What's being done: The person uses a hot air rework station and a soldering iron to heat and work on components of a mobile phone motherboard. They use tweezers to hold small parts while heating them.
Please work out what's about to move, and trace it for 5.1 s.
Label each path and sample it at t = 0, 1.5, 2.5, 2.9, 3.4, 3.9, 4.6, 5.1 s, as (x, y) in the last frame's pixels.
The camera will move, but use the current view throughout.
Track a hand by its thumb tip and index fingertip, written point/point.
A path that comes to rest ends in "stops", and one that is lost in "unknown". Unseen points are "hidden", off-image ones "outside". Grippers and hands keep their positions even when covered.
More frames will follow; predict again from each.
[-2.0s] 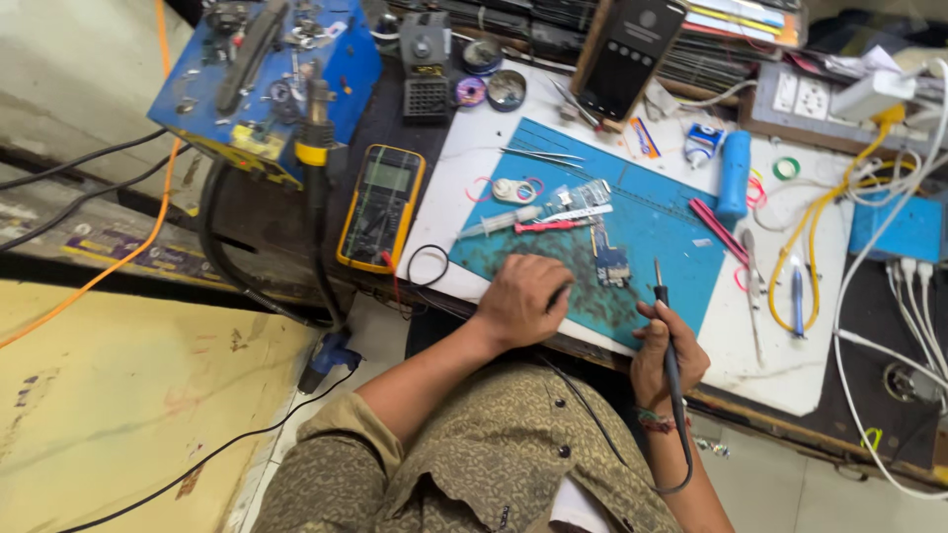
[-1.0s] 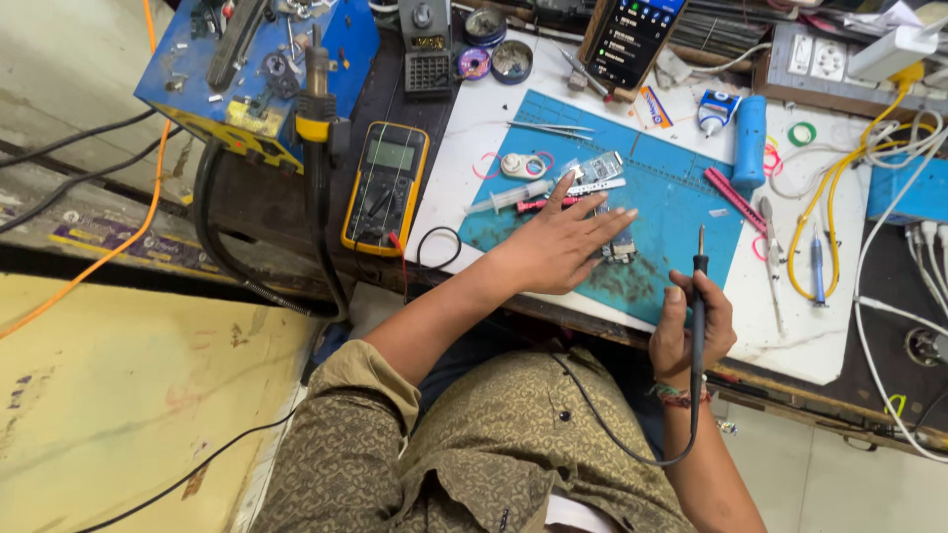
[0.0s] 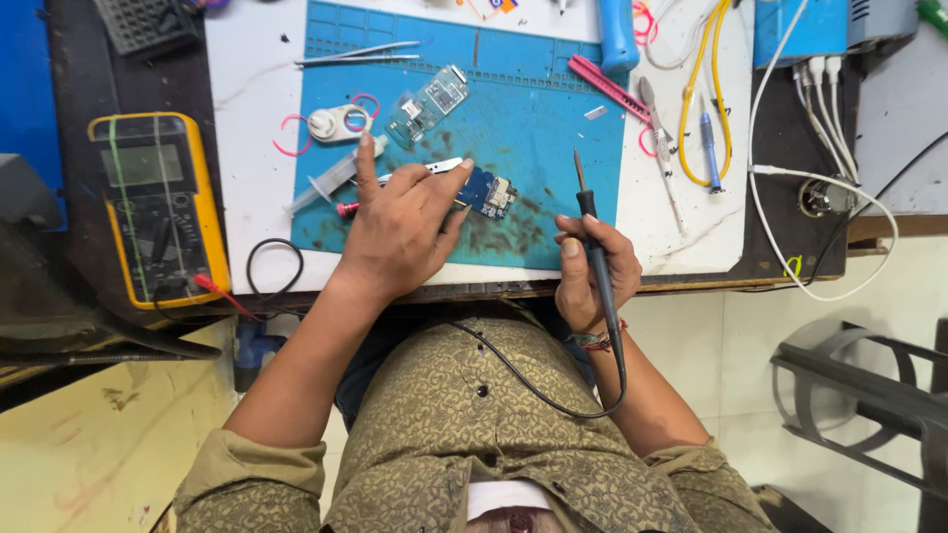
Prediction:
soldering iron with dark handle: (597, 255) (594, 271) (568, 304) (562, 303) (559, 303) (556, 300) (552, 299) (585, 296)
flat silver tweezers with holes: (422, 172) (422, 172) (422, 172) (422, 172) (422, 172) (422, 172) (422, 172) (429, 203)
left hand: (460, 214)/(465, 161) (446, 87)/(420, 47) (469, 232)/(465, 216) (470, 235)/(465, 220) (469, 234)/(463, 221) (469, 234)/(462, 221) (469, 234)/(464, 215) (483, 230)/(477, 185)
right hand: (571, 242)/(589, 219) (582, 267)/(585, 234) (547, 274)/(559, 273) (542, 276)/(555, 279) (539, 277)/(552, 280) (536, 276)/(548, 277) (532, 277)/(545, 276) (574, 280)/(586, 267)

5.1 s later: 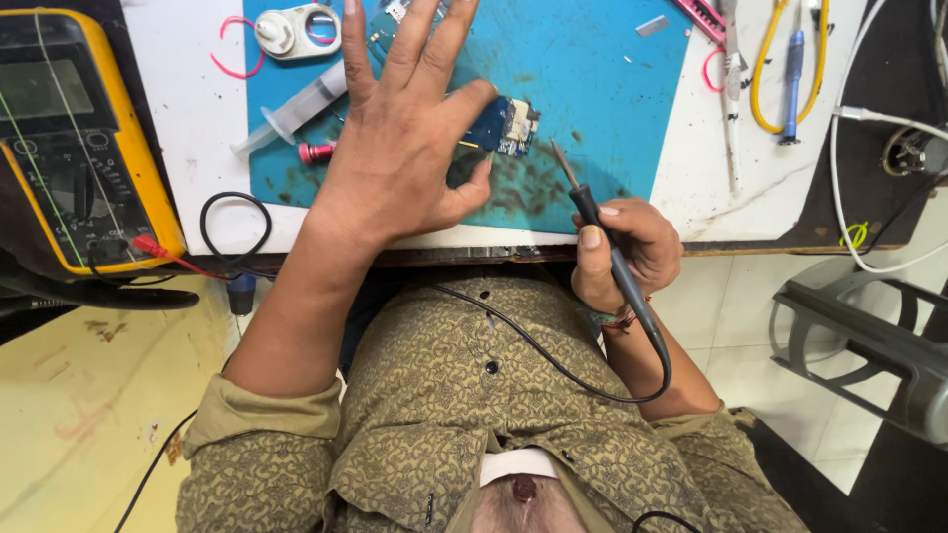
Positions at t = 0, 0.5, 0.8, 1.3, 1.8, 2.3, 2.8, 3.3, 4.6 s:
soldering iron with dark handle: (606, 246) (601, 236) (598, 239) (600, 240) (602, 238) (593, 235) (581, 229) (574, 223) (574, 222)
flat silver tweezers with holes: (415, 132) (424, 172) (415, 184) (426, 82) (413, 102) (401, 120) (477, 135) (476, 133) (464, 136)
pink-red metal screwdriver: (326, 151) (406, 189) (393, 159) (367, 99) (334, 22) (333, 14) stops
left hand: (483, 163)/(475, 103) (453, 196)/(423, 139) (424, 194)/(407, 174) (412, 91)/(390, 92) outside (428, 115)/(417, 97) (495, 134)/(496, 122) (493, 132)/(491, 119) (488, 138)/(483, 126)
right hand: (594, 225)/(610, 210) (581, 214)/(596, 201) (578, 216)/(594, 204) (577, 214)/(594, 202) (581, 211)/(596, 198) (570, 208)/(586, 196) (552, 200)/(570, 191) (546, 193)/(563, 184) (548, 194)/(563, 185)

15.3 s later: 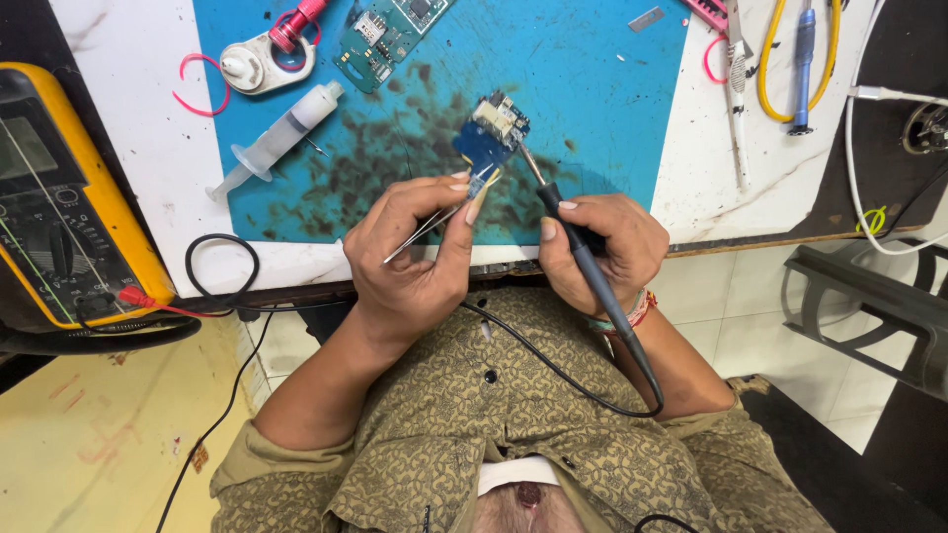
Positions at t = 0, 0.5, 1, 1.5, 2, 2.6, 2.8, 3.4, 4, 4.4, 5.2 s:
flat silver tweezers with holes: (440, 216) (447, 190) stops
left hand: (469, 205)/(460, 188) (469, 183)/(466, 171) stops

